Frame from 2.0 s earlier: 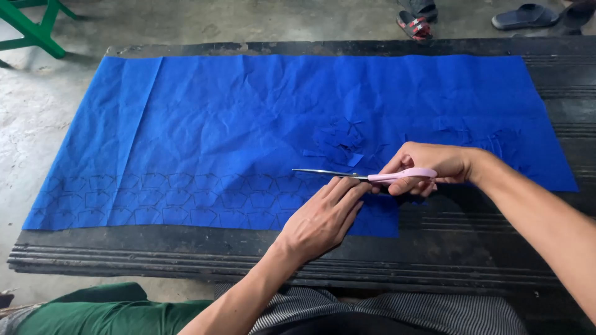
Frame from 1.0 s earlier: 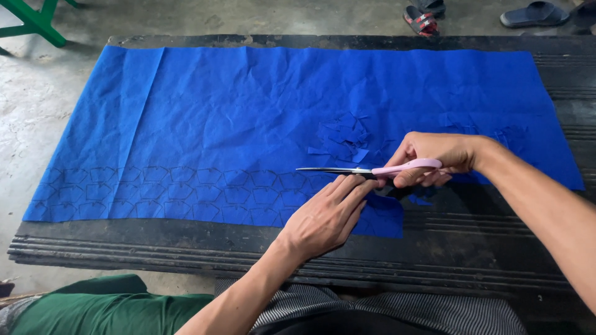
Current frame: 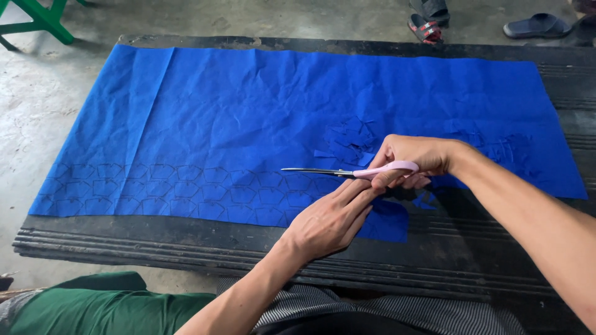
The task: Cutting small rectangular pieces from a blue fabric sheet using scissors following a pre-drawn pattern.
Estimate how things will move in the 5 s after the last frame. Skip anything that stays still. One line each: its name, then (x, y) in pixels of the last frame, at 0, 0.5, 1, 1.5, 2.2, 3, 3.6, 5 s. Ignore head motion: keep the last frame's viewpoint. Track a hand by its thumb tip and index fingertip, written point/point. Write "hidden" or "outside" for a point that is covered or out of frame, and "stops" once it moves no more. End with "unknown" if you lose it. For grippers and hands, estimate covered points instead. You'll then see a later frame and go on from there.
pink-handled scissors: (352, 173) (343, 174) (340, 173) (332, 171) (312, 166) (300, 169) (289, 166) (402, 164)
left hand: (368, 207)/(383, 190) (366, 207)/(389, 192) (359, 206)/(381, 199) (361, 206)/(382, 202) (361, 208)/(381, 208) (359, 208)/(379, 207) (360, 207)/(378, 210) (380, 203)/(387, 195)
right hand: (372, 191)/(383, 191) (364, 193)/(365, 193) (361, 191)/(356, 188) (356, 187)/(354, 186) (326, 181)/(346, 179) (318, 184)/(321, 182) (305, 182)/(313, 180) (407, 202)/(402, 188)

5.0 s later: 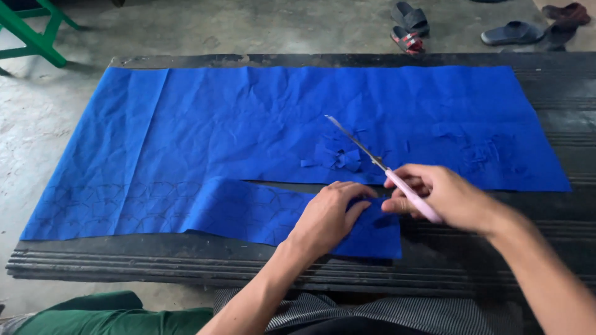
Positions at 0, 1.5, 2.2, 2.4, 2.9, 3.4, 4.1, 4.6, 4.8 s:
pink-handled scissors: (385, 168) (404, 155) (404, 147) (399, 155) (391, 194) (387, 202) (374, 196) stops
large blue fabric sheet: (298, 144) (304, 156) stops
left hand: (366, 207)/(372, 199) (367, 204)/(343, 186) (347, 203)/(341, 192) (333, 181)/(331, 180) (305, 153)/(310, 156) (302, 149)/(307, 149) (326, 170)/(319, 173) (322, 170)/(314, 176) (323, 168)/(313, 175)
right hand: (391, 204)/(386, 191) (384, 198)/(394, 172) (386, 189)/(393, 164) (384, 194)/(392, 170) (397, 215)/(382, 213) (395, 226)/(381, 233) (378, 212)/(386, 232) (385, 213)/(381, 229) (383, 218)/(376, 230)

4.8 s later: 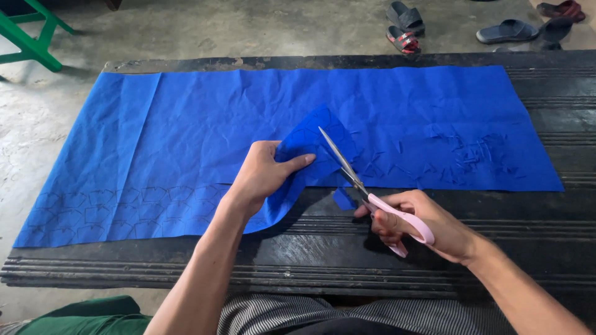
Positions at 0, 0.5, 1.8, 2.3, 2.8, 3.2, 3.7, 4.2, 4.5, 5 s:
left hand: (314, 161)/(304, 168) (316, 162)/(308, 168) (319, 164)/(312, 168) (319, 168)/(310, 169) (316, 170)/(300, 151) (321, 169)/(306, 154) (316, 158)/(312, 166) (315, 159)/(312, 165) (315, 158)/(313, 166) (318, 162)/(319, 173)
right hand: (373, 210)/(368, 223) (368, 208)/(363, 223) (369, 220)/(384, 235) (370, 216)/(376, 229) (370, 218)/(381, 234) (370, 222)/(379, 235) (370, 223)/(371, 229) (367, 223)/(367, 226) (366, 225)/(368, 227) (374, 224)/(362, 226)

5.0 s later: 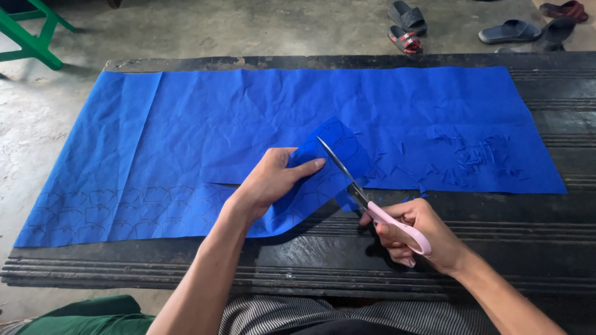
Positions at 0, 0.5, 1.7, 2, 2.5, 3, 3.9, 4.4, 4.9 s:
left hand: (320, 164)/(320, 174) (326, 166)/(320, 173) (334, 166)/(320, 177) (326, 166)/(313, 178) (335, 172)/(320, 185) (333, 172)/(322, 184) (325, 162)/(323, 168) (325, 164)/(328, 166) (330, 162)/(331, 166)
right hand: (376, 226)/(363, 228) (367, 223)/(370, 232) (376, 218)/(377, 237) (375, 218)/(377, 236) (374, 216)/(371, 230) (372, 218)/(367, 229) (380, 218)/(371, 235) (379, 224)/(358, 228) (377, 220)/(371, 234)

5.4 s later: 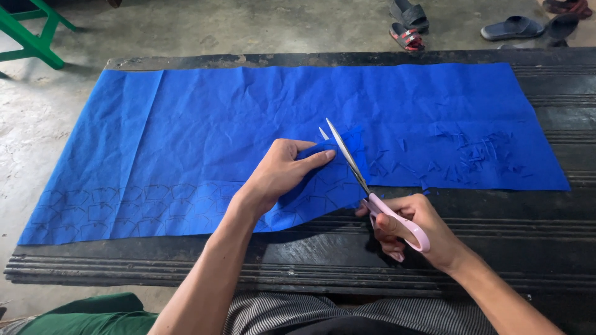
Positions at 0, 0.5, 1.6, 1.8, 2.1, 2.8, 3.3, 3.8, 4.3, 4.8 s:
pink-handled scissors: (367, 191) (366, 189) (377, 182) (378, 181) (378, 178) (384, 155) (391, 133) (381, 139) (376, 164) (362, 177)
small blue patterned fabric piece: hidden hidden (349, 154) (349, 154) (349, 154) (326, 152) (337, 169) (340, 178) (311, 126) (333, 130)
left hand: (332, 156)/(332, 164) (331, 156)/(332, 162) (341, 168)/(335, 178) (335, 168)/(330, 157) (351, 171)/(347, 137) (346, 157)/(346, 145) (320, 184)/(311, 130) (349, 181)/(343, 176) (319, 129)/(311, 132) (340, 140)/(329, 140)
right hand: (375, 213)/(377, 230) (367, 215)/(371, 225) (374, 210)/(376, 211) (373, 208)/(376, 208) (374, 205)/(374, 203) (376, 172)/(368, 176) (363, 172)/(375, 155) (361, 178)/(372, 156) (365, 189)/(359, 187) (360, 199)/(349, 202)

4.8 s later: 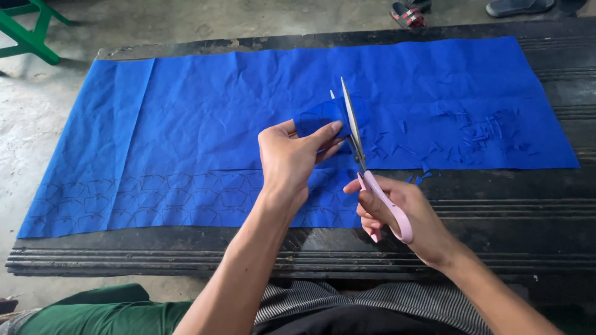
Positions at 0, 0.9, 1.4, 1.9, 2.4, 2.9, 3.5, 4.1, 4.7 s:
pink-handled scissors: (361, 164) (363, 160) (362, 163) (362, 165) (363, 166) (364, 168) (363, 172) (366, 171) (360, 181)
small blue patterned fabric piece: (331, 115) (329, 114) (331, 115) (333, 117) (331, 118) (332, 120) (328, 128) (333, 130) (321, 146)
left hand: (337, 126)/(327, 126) (336, 123)/(326, 123) (337, 126)/(327, 125) (342, 127)/(327, 127) (339, 126)/(327, 129) (341, 128)/(330, 130) (334, 128)/(323, 131) (338, 128)/(329, 134) (332, 144)/(332, 153)
right hand: (359, 187)/(349, 190) (365, 187)/(348, 185) (366, 187)/(346, 187) (364, 187)/(350, 189) (357, 190)/(357, 209) (354, 192)/(367, 218) (353, 196)/(370, 224) (357, 194)/(372, 222) (361, 209)/(354, 219)

